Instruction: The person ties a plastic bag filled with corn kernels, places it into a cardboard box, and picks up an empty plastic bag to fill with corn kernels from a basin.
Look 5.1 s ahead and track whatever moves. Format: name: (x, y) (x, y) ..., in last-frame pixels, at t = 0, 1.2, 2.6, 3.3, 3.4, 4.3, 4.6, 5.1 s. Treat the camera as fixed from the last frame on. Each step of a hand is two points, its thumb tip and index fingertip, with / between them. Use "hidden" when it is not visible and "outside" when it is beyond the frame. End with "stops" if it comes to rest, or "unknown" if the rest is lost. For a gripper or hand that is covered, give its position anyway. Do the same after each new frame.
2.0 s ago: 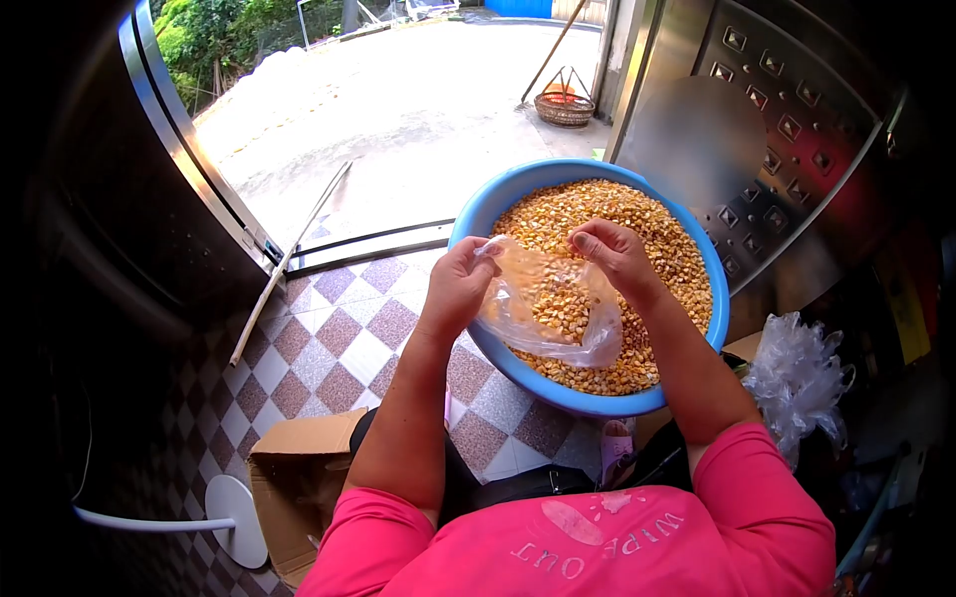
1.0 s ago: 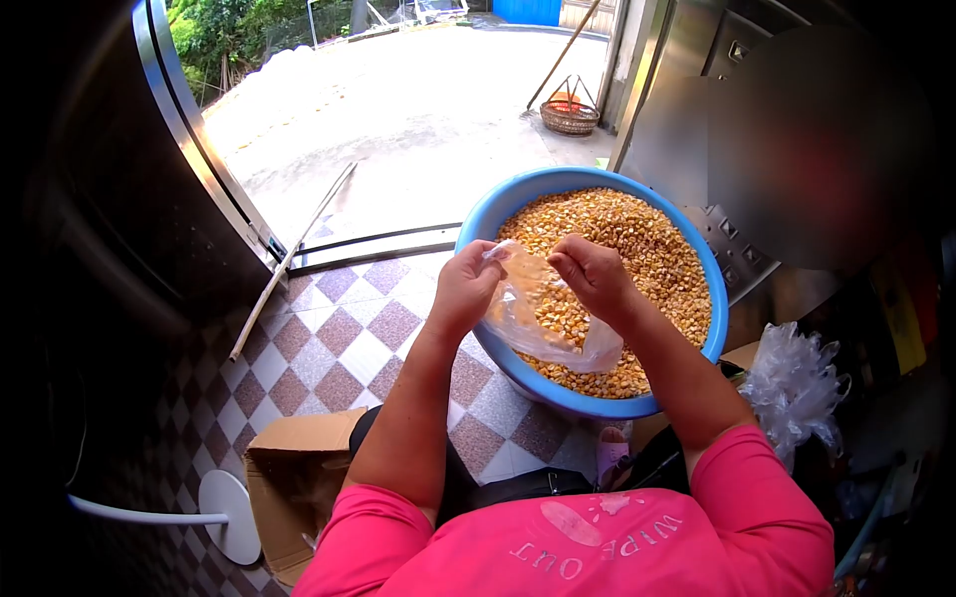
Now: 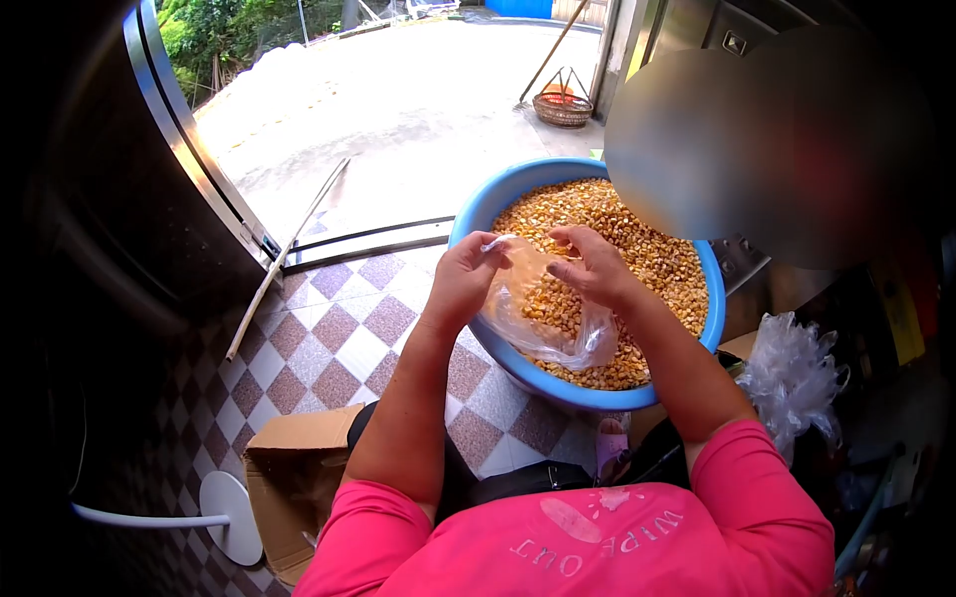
left hand: (505, 249)/(508, 248) (520, 264)/(509, 261) (507, 257)/(509, 253) unknown
right hand: (557, 256)/(556, 231) (579, 262)/(576, 262) (534, 268)/(537, 266) (581, 254)/(580, 267) (591, 241)/(595, 251) (529, 272)/(528, 267) (589, 232)/(591, 228) (556, 262)/(570, 262)

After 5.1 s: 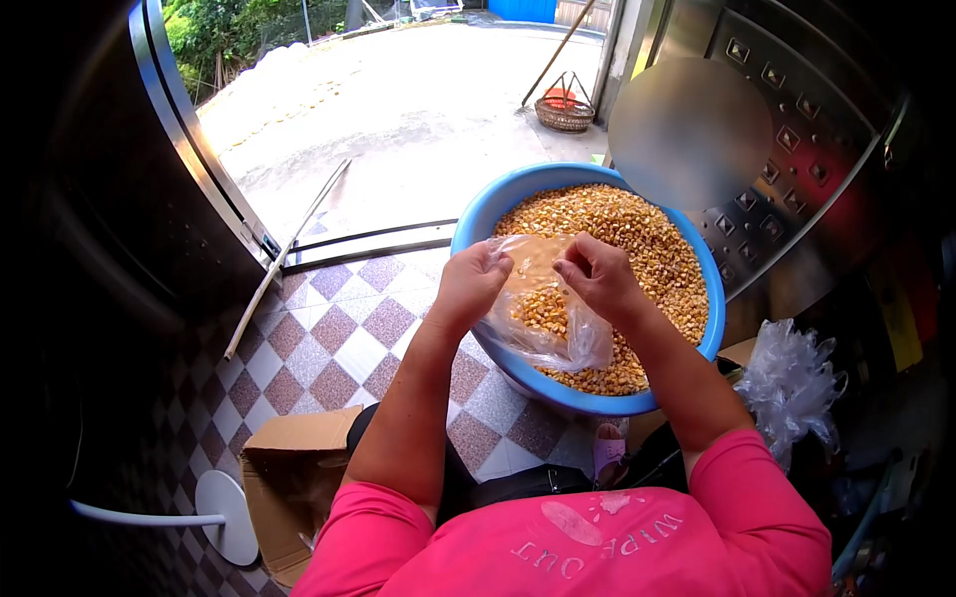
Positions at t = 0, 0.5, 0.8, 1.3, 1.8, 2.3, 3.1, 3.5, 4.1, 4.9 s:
clear plastic bag with corn kernels: (545, 306) (551, 312) (549, 304) (551, 303) (564, 309) (548, 299) (550, 295) (548, 293) (550, 292) (555, 300)
left hand: (512, 260)/(511, 259) (521, 273)/(520, 265) (515, 256)/(517, 249) (515, 257)/(514, 252) (546, 258)/(548, 229) (573, 282)/(560, 272) (550, 294)/(556, 268) (570, 289)/(567, 284) (566, 285)/(571, 280) (518, 266)/(501, 242)
right hand: (559, 267)/(573, 267) (566, 264)/(574, 259) (569, 263)/(572, 258) (581, 255)/(584, 245) (580, 280)/(570, 251) (581, 276)/(569, 248) (592, 272)/(578, 246) (593, 272)/(576, 247) (596, 267)/(580, 246) (585, 263)/(571, 241)

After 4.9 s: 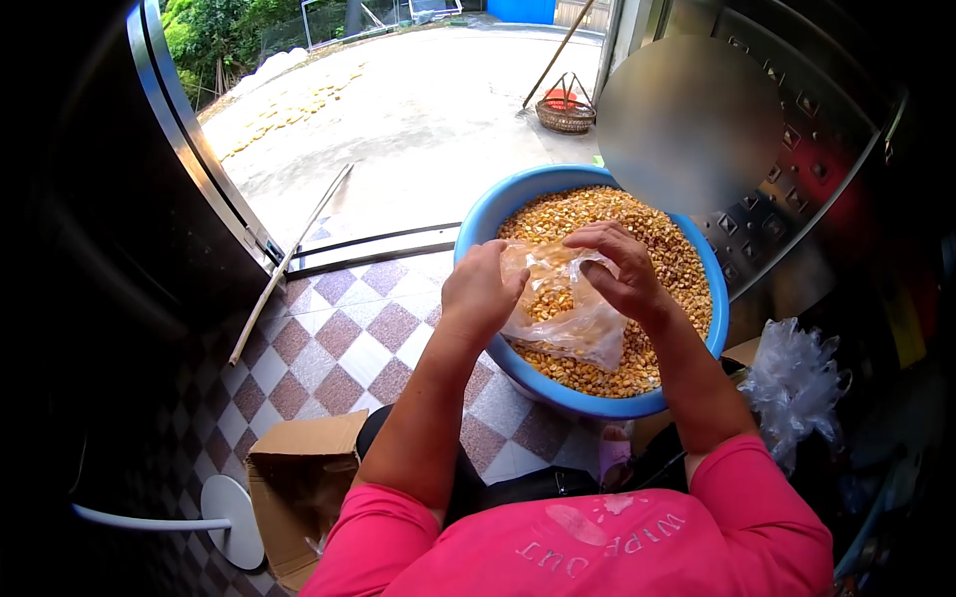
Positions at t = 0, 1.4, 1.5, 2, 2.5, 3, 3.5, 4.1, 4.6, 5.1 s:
clear plastic bag with corn kernels: (559, 303) (562, 319) (561, 316) (569, 320) (565, 321) (575, 326) (576, 324) (568, 333) stops
left hand: (521, 270)/(504, 246) (511, 259)/(517, 273) (507, 258)/(515, 276) (518, 264)/(515, 288) (524, 261)/(515, 288) (533, 259)/(518, 284) (536, 259)/(522, 285) (532, 261)/(521, 268) (534, 267)/(523, 275) (535, 273)/(523, 282)
right hand: (588, 266)/(573, 244) (620, 325)/(624, 309) (618, 319)/(618, 316) (641, 293)/(634, 293) (577, 385)/(561, 381) (624, 252)/(631, 254) (614, 245)/(624, 261) (552, 275)/(548, 273) (594, 273)/(595, 274) (589, 271)/(597, 279)

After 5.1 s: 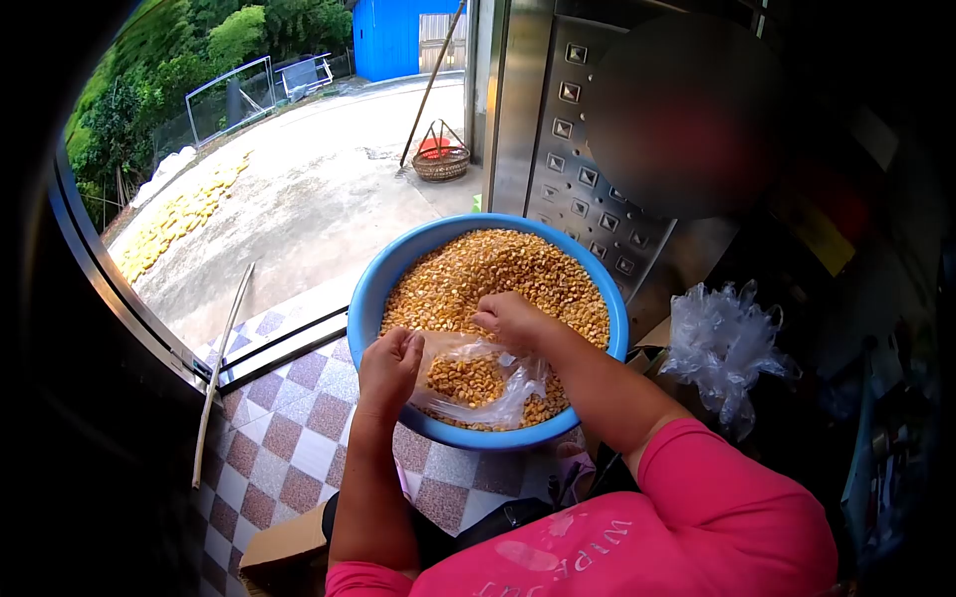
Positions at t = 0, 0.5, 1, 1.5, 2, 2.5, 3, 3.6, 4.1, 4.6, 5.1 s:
clear plastic bag with corn kernels: (472, 379) (467, 390) (474, 378) (466, 381) (463, 386) (458, 398) (462, 383) stops
left hand: (419, 338)/(412, 348) (418, 336)/(408, 345) (417, 337)/(410, 347) (413, 338)/(406, 346) (414, 335)/(408, 348) (411, 334)/(404, 347) (409, 332)/(405, 343) (412, 334)/(406, 339) (413, 337)/(406, 340) (400, 344)/(402, 338) (405, 344)/(415, 326)
right hand: (473, 318)/(483, 322) (431, 355)/(438, 351) (481, 295)/(486, 294) (474, 332)/(479, 335) (431, 347)/(439, 344) (422, 355)/(419, 352) (458, 361)/(448, 361) (467, 315)/(455, 311) (476, 334)/(484, 333) (447, 313)/(452, 318) (432, 343)/(428, 339)

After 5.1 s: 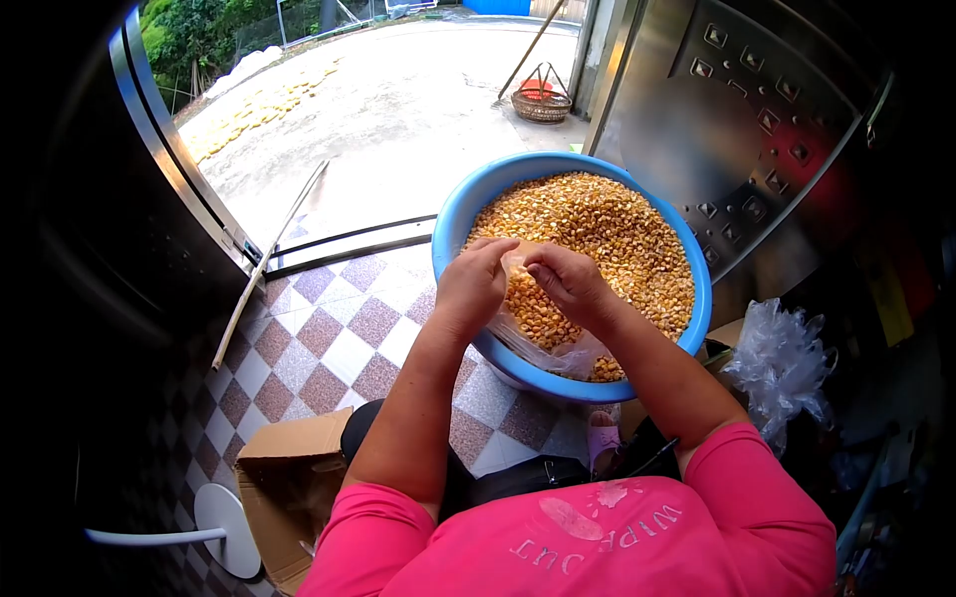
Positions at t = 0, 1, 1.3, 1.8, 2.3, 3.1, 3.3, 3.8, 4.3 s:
right hand: (532, 267)/(529, 262) (579, 262)/(587, 266) (576, 231)/(583, 245) (544, 257)/(557, 266) (542, 261)/(555, 268) (534, 283)/(539, 281) (537, 280)/(541, 278) (568, 279)/(574, 279) (576, 230)/(583, 243)

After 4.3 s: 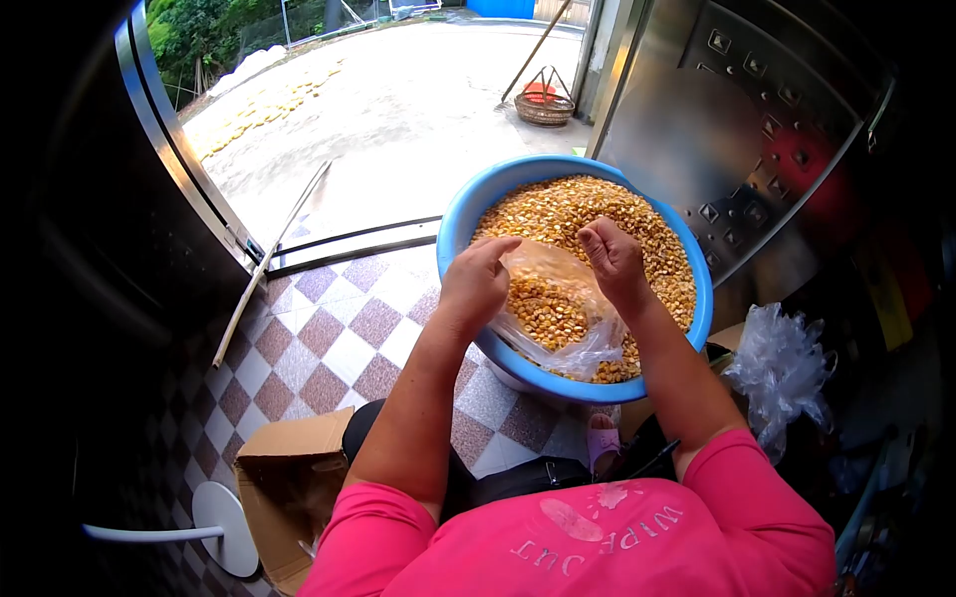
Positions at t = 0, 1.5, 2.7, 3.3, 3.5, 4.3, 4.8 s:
right hand: (581, 233)/(587, 245) (587, 243)/(588, 241) (546, 271)/(534, 259) (592, 240)/(582, 232) (595, 265)/(591, 257) (561, 259)/(557, 245) (542, 283)/(526, 275)

